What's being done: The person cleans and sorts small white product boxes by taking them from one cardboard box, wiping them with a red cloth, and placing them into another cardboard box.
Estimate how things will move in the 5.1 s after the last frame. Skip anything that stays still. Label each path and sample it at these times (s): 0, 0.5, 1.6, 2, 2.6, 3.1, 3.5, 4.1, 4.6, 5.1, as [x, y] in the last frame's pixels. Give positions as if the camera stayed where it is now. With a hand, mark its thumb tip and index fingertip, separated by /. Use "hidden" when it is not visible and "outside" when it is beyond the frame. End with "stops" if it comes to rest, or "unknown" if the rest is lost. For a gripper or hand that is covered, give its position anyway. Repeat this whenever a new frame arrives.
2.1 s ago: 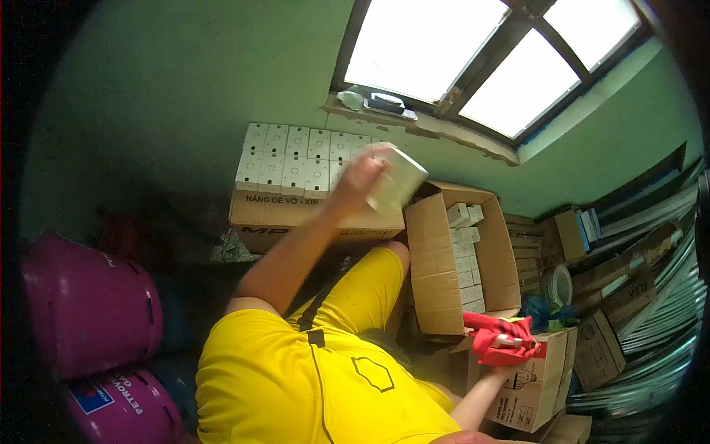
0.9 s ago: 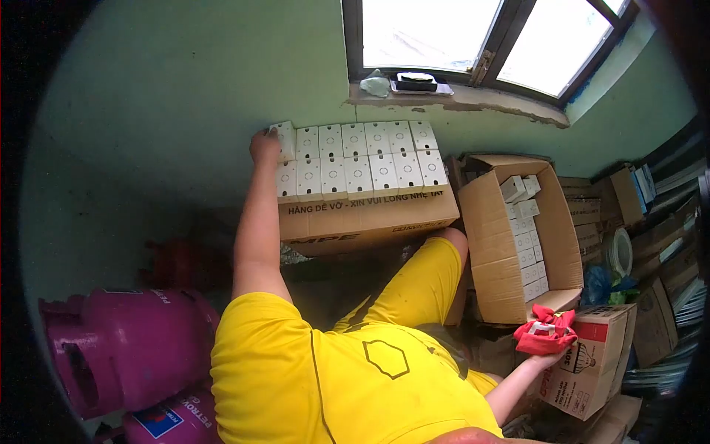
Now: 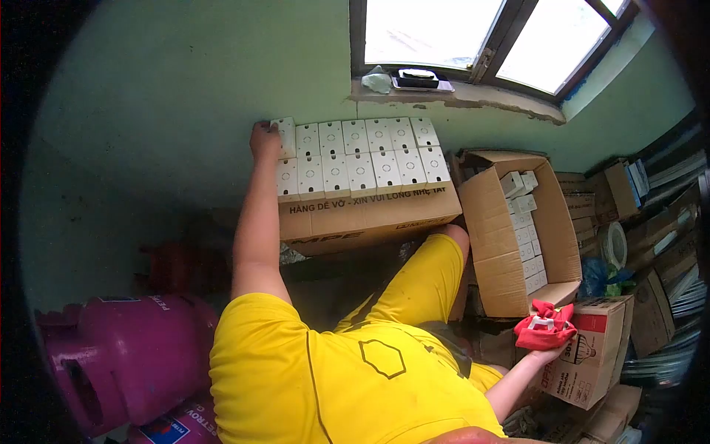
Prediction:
red cloth: [545, 326] [561, 314] [590, 281] [594, 283] [587, 299] [585, 310] [596, 310] stops
small white box: [511, 184] [511, 184] [512, 189] [569, 213] [581, 271] [586, 287] [594, 291] [577, 275] [581, 274] [584, 278]
left hand: [274, 123]/[265, 124] [297, 103]/[272, 97] [513, 184]/[514, 178] [564, 209]/[559, 207] [579, 282]/[579, 284] [584, 305]/[586, 297] [593, 302]/[601, 274] [584, 267]/[580, 267] [587, 279]/[580, 263] [588, 282]/[584, 270]
right hand: [568, 336]/[568, 318] [579, 314]/[577, 305] [605, 291]/[603, 276] [610, 301]/[608, 277] [593, 292]/[603, 291] [596, 308]/[596, 303] [611, 314]/[610, 308] [591, 306]/[600, 304] [594, 308]/[606, 311] [588, 310]/[604, 314]

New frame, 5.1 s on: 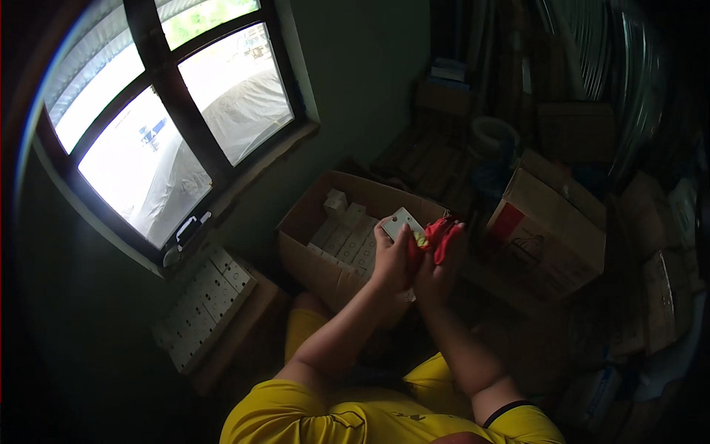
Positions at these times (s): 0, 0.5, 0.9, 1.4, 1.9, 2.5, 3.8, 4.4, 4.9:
red cloth: [436, 241] [432, 242] [468, 237] [444, 243] [435, 251] [427, 261] [404, 252] [389, 265] [374, 259]
small white box: [402, 228] [406, 228] [441, 252] [418, 212] [423, 253] [400, 279] [385, 261] [369, 253] [336, 255]
left hand: [405, 226]/[396, 220] [404, 222]/[400, 225] [446, 256]/[427, 236] [425, 222]/[405, 206] [426, 251]/[423, 238] [414, 262]/[409, 249] [377, 243]/[386, 241] [346, 231]/[349, 225] [353, 291]/[324, 225]
right hand: [431, 246]/[460, 225] [422, 242]/[444, 222] [484, 232]/[468, 225] [445, 242]/[450, 226] [443, 245]/[453, 224] [427, 259]/[430, 235] [398, 256]/[421, 233] [387, 259]/[392, 242] [369, 243]/[360, 239]

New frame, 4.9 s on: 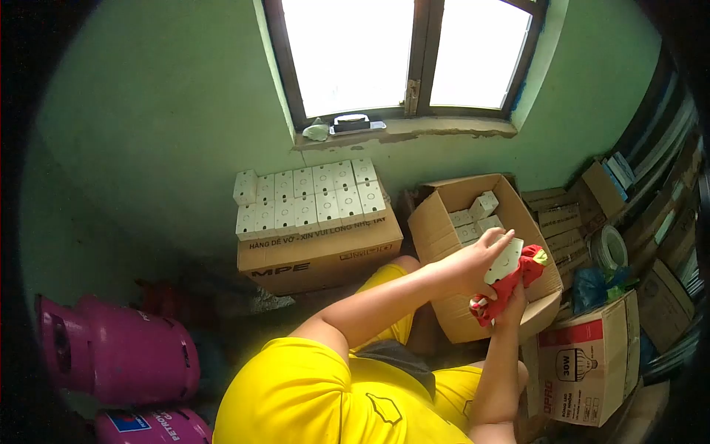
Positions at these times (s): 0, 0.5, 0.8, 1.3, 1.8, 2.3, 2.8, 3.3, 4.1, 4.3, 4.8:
red cloth: [511, 284] [487, 281] [509, 276] [507, 277] [508, 280] [512, 287] [515, 292] [516, 294] [562, 297] [565, 298] [568, 295]
small white box: [504, 262] [449, 242] [316, 178] [262, 182] stops
small white box: [488, 225] [488, 225] [488, 225] [488, 225] [488, 225] [488, 225] [488, 225] [488, 225] [488, 226] [491, 226] [538, 240]
left hand: [491, 300]/[514, 231] [435, 271]/[456, 209] [312, 203]/[316, 156] [260, 202]/[265, 163] [260, 201]/[265, 168] [259, 204]/[260, 173] [255, 205]/[261, 176] [262, 197]/[261, 168] [467, 248]/[468, 240] [475, 248]/[476, 239] [525, 234]/[526, 236]
right hand: [521, 270]/[511, 260] [517, 270]/[494, 267] [544, 272]/[530, 256] [539, 270]/[528, 256] [542, 273]/[529, 259] [543, 279]/[538, 270] [542, 280]/[541, 273] [548, 284]/[538, 273] [585, 304]/[581, 288] stops

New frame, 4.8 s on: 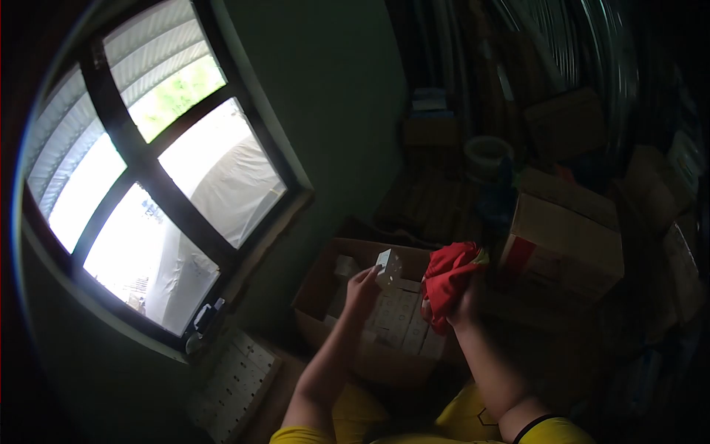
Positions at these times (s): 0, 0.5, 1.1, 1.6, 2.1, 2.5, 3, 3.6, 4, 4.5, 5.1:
red cloth: [449, 282] [439, 295] [433, 310] [445, 306] [408, 345] [411, 328] [400, 332] [393, 330] [384, 334] [374, 331] [376, 337]
small white box: [387, 268] [404, 318] [406, 325] [422, 343] [400, 369] [388, 344] [374, 330] [384, 339] [374, 345] hidden hidden
left hand: [376, 272]/[381, 270] [405, 321]/[413, 319] [410, 334]/[409, 321] [419, 339]/[402, 312] [405, 357]/[402, 340] [374, 336]/[368, 329] [360, 330]/[370, 318] [376, 338]/[382, 333] [384, 346]/[384, 338] [372, 340]/[380, 332] [369, 334]/[375, 322]
right hand: [478, 264]/[457, 260] [445, 289]/[434, 284] [437, 309]/[427, 296] [441, 310]/[430, 296] [406, 349]/[400, 322] [410, 320]/[406, 300] [407, 319]/[400, 301] [401, 321]/[395, 305] [383, 346]/[379, 326] [386, 335]/[392, 303] [384, 344]/[384, 309]

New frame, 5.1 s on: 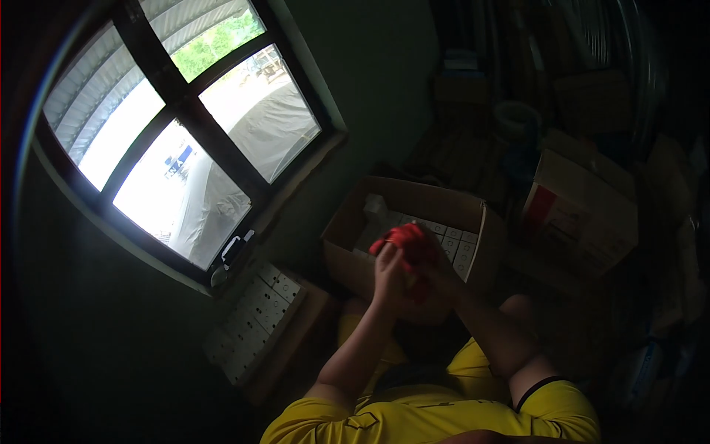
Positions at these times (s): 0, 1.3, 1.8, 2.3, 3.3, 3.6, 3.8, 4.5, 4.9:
red cloth: [407, 252] [416, 270] [400, 280] [415, 243] [435, 250] [435, 250] [438, 248] [457, 226] [459, 222]
small white box: hidden hidden [369, 296] [334, 299] [229, 326] stops
left hand: [400, 250]/[407, 238] [383, 252]/[376, 239] [384, 313]/[377, 265] [343, 320]/[320, 266] [238, 337]/[231, 314] [238, 336]/[231, 316] [238, 337]/[231, 316] [371, 232]/[369, 217] [375, 216]/[380, 202]
right hand: [415, 258]/[416, 227] [427, 259]/[421, 241] [401, 257]/[385, 254] [429, 220]/[423, 212] [457, 217]/[444, 216] [458, 216]/[445, 215] [462, 217]/[452, 212] [483, 203]/[469, 203] [483, 196]/[471, 203]

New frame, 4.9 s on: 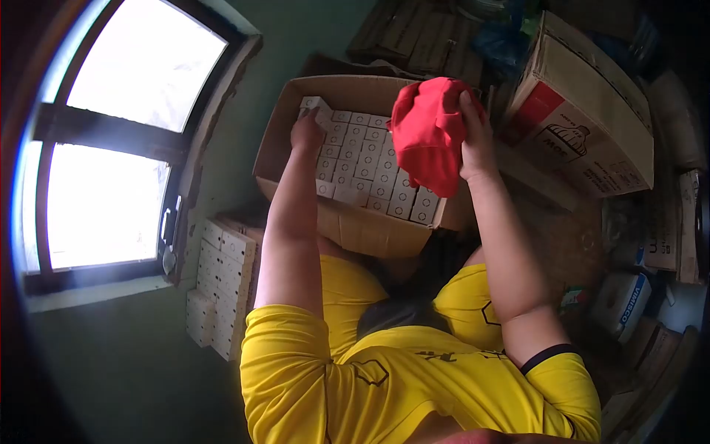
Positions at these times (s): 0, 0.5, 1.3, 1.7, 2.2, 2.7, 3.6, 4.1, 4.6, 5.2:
red cloth: [430, 131] [422, 109] [405, 146] [400, 189] [419, 193] [426, 177] [363, 214] [397, 219] [395, 220] [403, 170]
small white box: [315, 111] [317, 111] [383, 161] [339, 168] [376, 165] [386, 185] [334, 177] [379, 218] [366, 216] [404, 217]
left hand: [316, 125]/[319, 106] [319, 129]/[315, 114] [360, 172]/[382, 155] [301, 178]/[331, 151] [360, 179]/[393, 157] [376, 196]/[376, 181] [334, 190]/[349, 177] [374, 210]/[354, 179] [289, 198]/[326, 175] [383, 202]/[395, 194]
right hand: [466, 93]/[446, 100] [475, 78]/[440, 70] [398, 152]/[420, 103] [429, 179]/[393, 138] [405, 215]/[422, 156] [427, 164]/[415, 148] [365, 247]/[360, 195] [385, 234]/[367, 180] [381, 215]/[382, 191] [409, 175]/[406, 155]

